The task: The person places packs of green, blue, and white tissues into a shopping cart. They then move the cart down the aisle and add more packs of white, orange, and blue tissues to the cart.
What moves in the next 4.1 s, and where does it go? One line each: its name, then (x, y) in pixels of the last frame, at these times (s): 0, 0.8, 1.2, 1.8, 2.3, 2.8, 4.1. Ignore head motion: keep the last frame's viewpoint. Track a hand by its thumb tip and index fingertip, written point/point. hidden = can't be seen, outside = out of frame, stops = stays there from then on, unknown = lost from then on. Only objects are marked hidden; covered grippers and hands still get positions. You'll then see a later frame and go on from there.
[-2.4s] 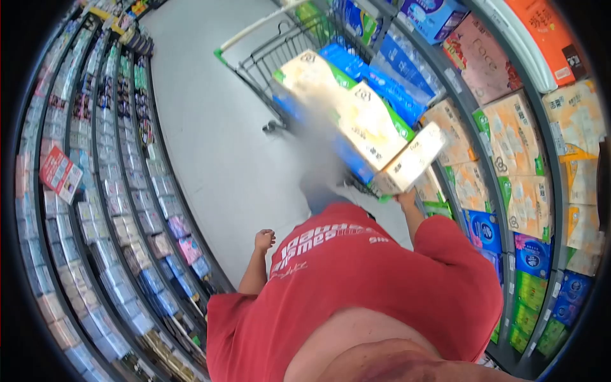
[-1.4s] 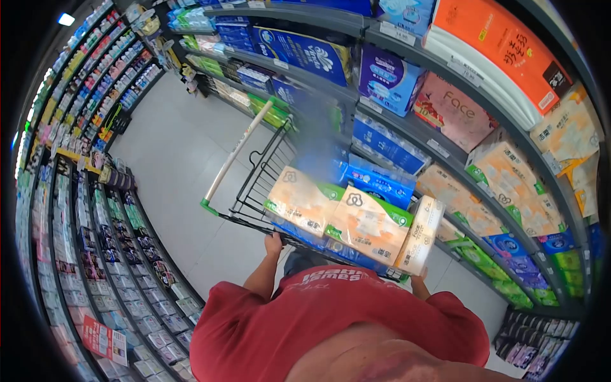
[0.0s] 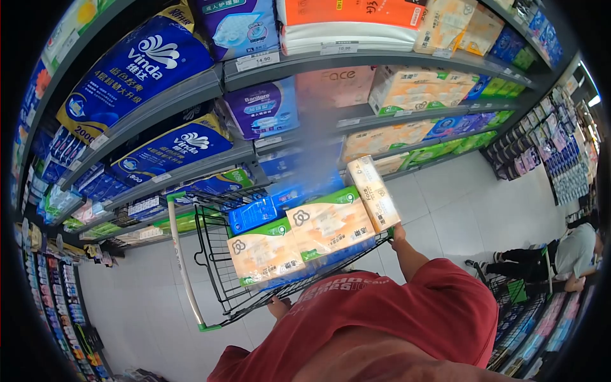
shopping cart with green-tipped handle: (282, 248) (278, 247) (283, 241) (408, 183) stops
white and yellow tissue pack: (444, 24) (444, 24) (444, 24) (445, 31) (464, 23) (487, 37) (346, 176)
left hand: (272, 295)/(273, 296) (268, 295)/(274, 297) (269, 291)/(267, 301) (433, 54)/(432, 37) (449, 35)/(441, 19) (464, 57)/(454, 39) (307, 152)/(284, 146)
right hand: (396, 220)/(393, 223) (387, 220)/(384, 223) (397, 198)/(399, 200) (455, 34)/(461, 27) (460, 33)/(455, 29) (478, 44)/(480, 37) (349, 125)/(339, 117)

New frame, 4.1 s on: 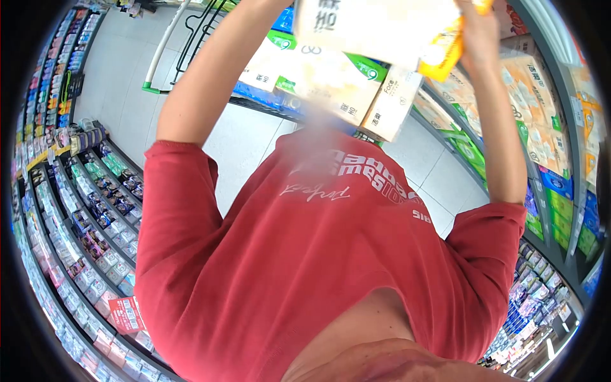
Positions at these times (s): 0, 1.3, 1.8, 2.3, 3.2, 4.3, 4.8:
white and yellow tissue pack: (382, 27) (325, 56) (278, 43) (251, 19) (252, 10) (258, 11) (258, 11)
left hand: outside (291, 51)/(275, 54) (248, 29)/(252, 36) (236, 49)/(240, 58) outside unknown
right hand: outside (348, 47)/(350, 50) (297, 29)/(299, 36) (264, 81)/(269, 71) (523, 52)/(522, 47) unknown

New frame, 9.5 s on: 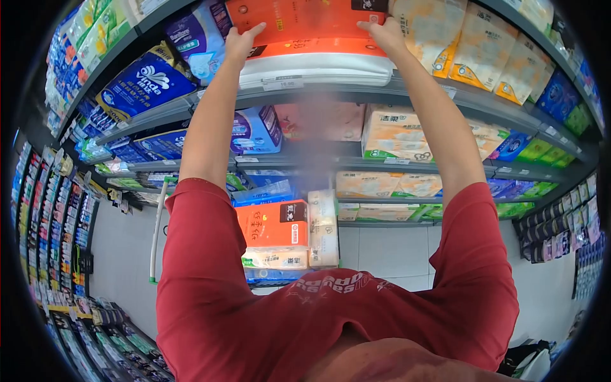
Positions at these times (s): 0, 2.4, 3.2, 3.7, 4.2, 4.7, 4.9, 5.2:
shopping cart with green-tipped handle: (248, 244) (248, 244) (248, 244) (248, 244) (243, 257) (252, 263) (254, 267) (253, 261)
orange tissue pack: (307, 17) (241, 211) (250, 222) stops
left hand: (263, 25)/(251, 24) (181, 201)/(189, 199) (207, 222)/(207, 225) (177, 242)/(177, 246) (159, 254)/(155, 255) (159, 277)/(154, 277) stops
right hand: (359, 22)/(372, 20) (276, 186)/(288, 191) (298, 216)/(304, 233) (359, 213)/(360, 221) (339, 233)/(340, 237) (363, 270)/(364, 278) (365, 298)/(367, 304) (278, 293)/(286, 292)

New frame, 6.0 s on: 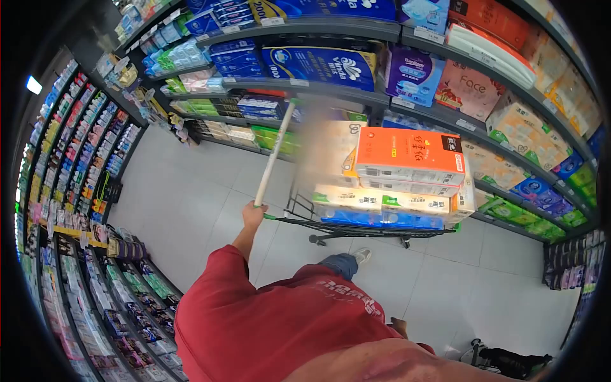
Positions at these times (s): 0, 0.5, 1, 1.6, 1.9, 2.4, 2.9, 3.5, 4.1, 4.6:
shopping cart with green-tipped handle: (368, 191) (355, 189) (341, 184) (335, 174) (333, 167) (314, 151) (270, 147) (244, 146) stops
left hand: (266, 206)/(262, 207) (255, 213)/(252, 212) (185, 293)/(186, 297) (169, 209)/(171, 211) (172, 196)/(173, 200) (187, 137)/(188, 138) (193, 57)/(195, 52) (194, 30)/(197, 24) (194, 32)/(200, 24) (197, 34)/(202, 24)
right hand: (390, 317)/(389, 317) (332, 245)/(333, 244) (263, 155)/(284, 151) (278, 122)/(291, 126) (281, 122)/(294, 128) (260, 126)/(269, 131) (233, 121)/(238, 125) (214, 125)/(216, 127) (204, 55)/(213, 50) (207, 25)/(216, 16)

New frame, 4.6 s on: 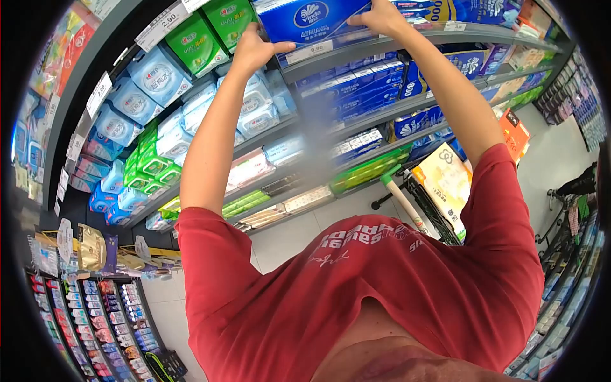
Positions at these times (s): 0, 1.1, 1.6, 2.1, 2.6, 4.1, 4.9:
blue Vinda tissue pack: (310, 19) (428, 84) (487, 197) (495, 218) (484, 225) (479, 230) (500, 211)
left hand: (293, 45)/(267, 26) (382, 101)/(368, 69) (472, 204)/(471, 178) (486, 235)/(479, 222) (476, 241)/(471, 235) (468, 225)/(468, 223) (386, 107)/(387, 99)
right hand: (350, 18)/outside (463, 102)/(466, 77) (510, 207)/(500, 207) (517, 208)/(508, 207) (499, 207)/(496, 209) (486, 201)/(492, 204) (487, 123)/(491, 118)

